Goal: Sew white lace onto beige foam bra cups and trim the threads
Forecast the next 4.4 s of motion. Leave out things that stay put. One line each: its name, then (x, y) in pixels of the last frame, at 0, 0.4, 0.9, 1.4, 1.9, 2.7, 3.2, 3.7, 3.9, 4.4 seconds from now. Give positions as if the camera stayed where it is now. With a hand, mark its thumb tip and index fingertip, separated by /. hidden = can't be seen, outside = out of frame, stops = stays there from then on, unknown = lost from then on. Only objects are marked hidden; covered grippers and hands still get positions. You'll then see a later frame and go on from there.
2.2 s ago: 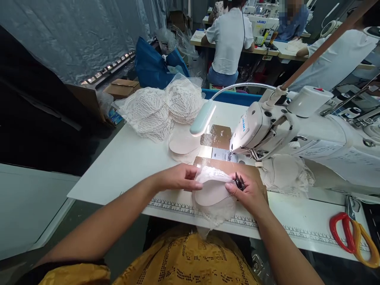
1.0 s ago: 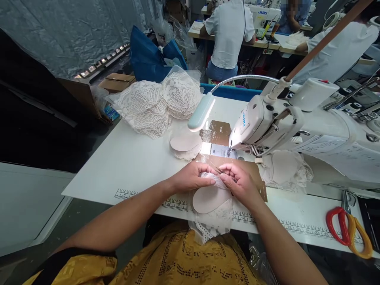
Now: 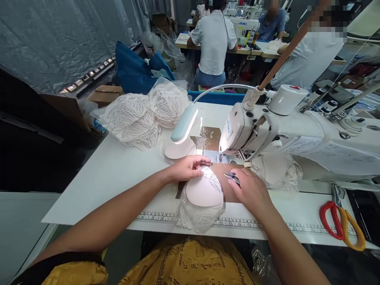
beige foam bra cup with white lace: (203, 194) (207, 191) (205, 189) (205, 185) (208, 190) (202, 181) (203, 177) (202, 176) stops
beige foam bra cup with white lace: (180, 149) (180, 149) (189, 144) (201, 135) stops
small black thread snips: (233, 178) (243, 183) (258, 189) (258, 189) (258, 189) (258, 189) (258, 189) hidden hidden hidden
left hand: (206, 175)/(212, 163) (212, 171)/(221, 162) (203, 151)/(207, 152) (215, 147)/(219, 150) (217, 177)/(221, 168) (210, 171)/(219, 161) (214, 168)/(219, 164) (215, 170)/(218, 163) (215, 168)/(218, 160) (214, 168)/(218, 157)
right hand: (231, 179)/(230, 175) (222, 177)/(217, 174) (222, 175)/(222, 179) (228, 172)/(224, 173) (227, 170)/(221, 168) (225, 169)/(221, 162) (229, 173)/(220, 168) (229, 173)/(220, 166) stops

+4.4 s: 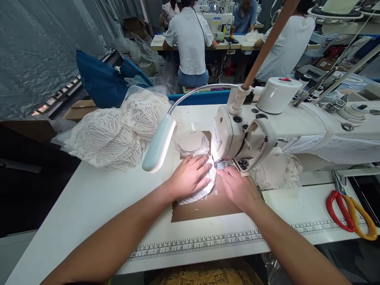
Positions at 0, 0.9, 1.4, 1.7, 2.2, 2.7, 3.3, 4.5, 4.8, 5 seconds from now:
beige foam bra cup with white lace: (199, 184) (197, 220) (196, 214) (193, 220) (234, 229) stops
beige foam bra cup with white lace: (192, 142) (192, 142) (188, 161) (178, 183) (183, 204) (183, 213) (183, 216) (180, 219) (178, 217) (173, 217)
small black thread snips: hidden (233, 180) (235, 186) (228, 188) (213, 191) (210, 189) (202, 191) (213, 183) (211, 179) (204, 196)
left hand: (210, 179)/(212, 165) (199, 201)/(202, 183) (192, 163)/(192, 152) (183, 169)/(178, 169) (184, 187)/(190, 179) (193, 197)/(190, 199) (194, 198)/(195, 202) (192, 199)/(195, 200) (189, 197)/(190, 200) (184, 197)/(185, 200)
right hand: (227, 179)/(217, 171) (245, 188)/(238, 183) (244, 195)/(230, 182) (213, 228)/(198, 226) (204, 201)/(199, 184) (199, 193)/(206, 201) (200, 193)/(197, 192) (204, 186)/(213, 194) (208, 182)/(205, 178) (203, 197)/(198, 197)

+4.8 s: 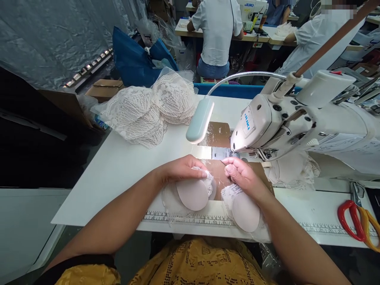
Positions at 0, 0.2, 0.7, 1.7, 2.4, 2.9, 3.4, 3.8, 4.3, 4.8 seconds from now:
beige foam bra cup with white lace: (194, 192) (189, 192) (191, 192) (180, 178) (180, 178) (183, 182) (212, 167) (216, 157) (217, 152) (218, 151)
small black thread snips: (228, 165) (220, 179) (215, 177) (242, 188) (235, 186) (254, 184) (272, 182) stops
left hand: (208, 176)/(207, 180) (203, 175)/(202, 179) (206, 177)/(201, 182) (222, 179)/(214, 183) (222, 176)/(216, 182) (193, 195)/(192, 183) (218, 173)/(223, 160) (230, 163)/(230, 160) (225, 162)/(226, 159) (224, 166)/(230, 164)
right hand: (227, 167)/(221, 164) (222, 178)/(214, 179) (214, 179)/(208, 176) (239, 192)/(232, 190) (233, 189)/(226, 188) (242, 176)/(236, 173) (238, 176)/(227, 173) (242, 172)/(230, 164) (244, 169)/(229, 161) (243, 175)/(229, 164)

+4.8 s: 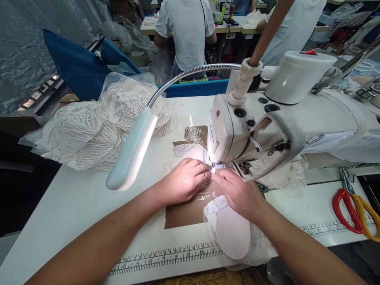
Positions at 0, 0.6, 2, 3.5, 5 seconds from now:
beige foam bra cup with white lace: (232, 231) (232, 231) (228, 231) (207, 206) (187, 198)
beige foam bra cup with white lace: (197, 162) (196, 161) (188, 152) (179, 148) (179, 148)
left hand: (205, 181)/(212, 175) (205, 178)/(213, 172) (196, 167)/(204, 159) (210, 187)/(209, 183) (202, 177)/(207, 163)
right hand: (229, 186)/(212, 175) (230, 181)/(215, 172) (232, 197)/(236, 204) (222, 185)/(215, 177) (218, 182)/(222, 188)

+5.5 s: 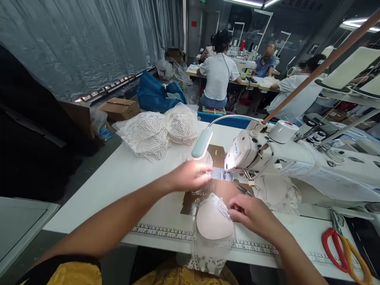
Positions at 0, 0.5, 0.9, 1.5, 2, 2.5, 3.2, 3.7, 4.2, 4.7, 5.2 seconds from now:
beige foam bra cup with white lace: (214, 219) (221, 244) stops
beige foam bra cup with white lace: (201, 160) (202, 180) (203, 199) (202, 202) (199, 199) (200, 205) (202, 210) (209, 193) (212, 197) (208, 197) (207, 195)
small black thread snips: (244, 190) (245, 199) (225, 188) (223, 187) (227, 182) (219, 187) (220, 190) (230, 192) (228, 191) stops
right hand: (232, 207)/(235, 212) (252, 203)/(243, 199) (216, 193)/(219, 191) (215, 188)/(216, 193) (224, 184)/(218, 178) (216, 189)/(213, 186) (215, 192)/(221, 192) (230, 194)/(222, 189) (231, 194)/(227, 195) (230, 194)/(223, 186) (231, 195)/(224, 188)

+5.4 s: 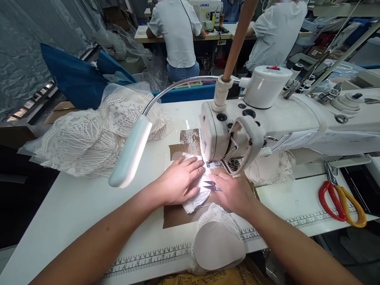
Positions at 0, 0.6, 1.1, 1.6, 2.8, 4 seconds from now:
beige foam bra cup with white lace: (217, 242) (217, 242) (217, 242) (217, 242) (217, 242) (199, 230)
beige foam bra cup with white lace: (195, 187) (193, 179) (192, 174) (190, 169) (191, 166) (174, 184)
small black thread snips: (211, 186) (213, 184) (213, 185) (211, 191) (211, 189) (225, 210)
left hand: (199, 187)/(206, 171) (197, 184)/(206, 172) (200, 183)/(206, 173) (197, 179)/(205, 171) (200, 184)/(208, 178) (165, 179)/(164, 180)
right hand: (219, 187)/(210, 181) (214, 184)/(208, 175) (219, 185)/(209, 177) (215, 188)/(206, 179) (219, 186)/(209, 178) (213, 213)/(210, 205)

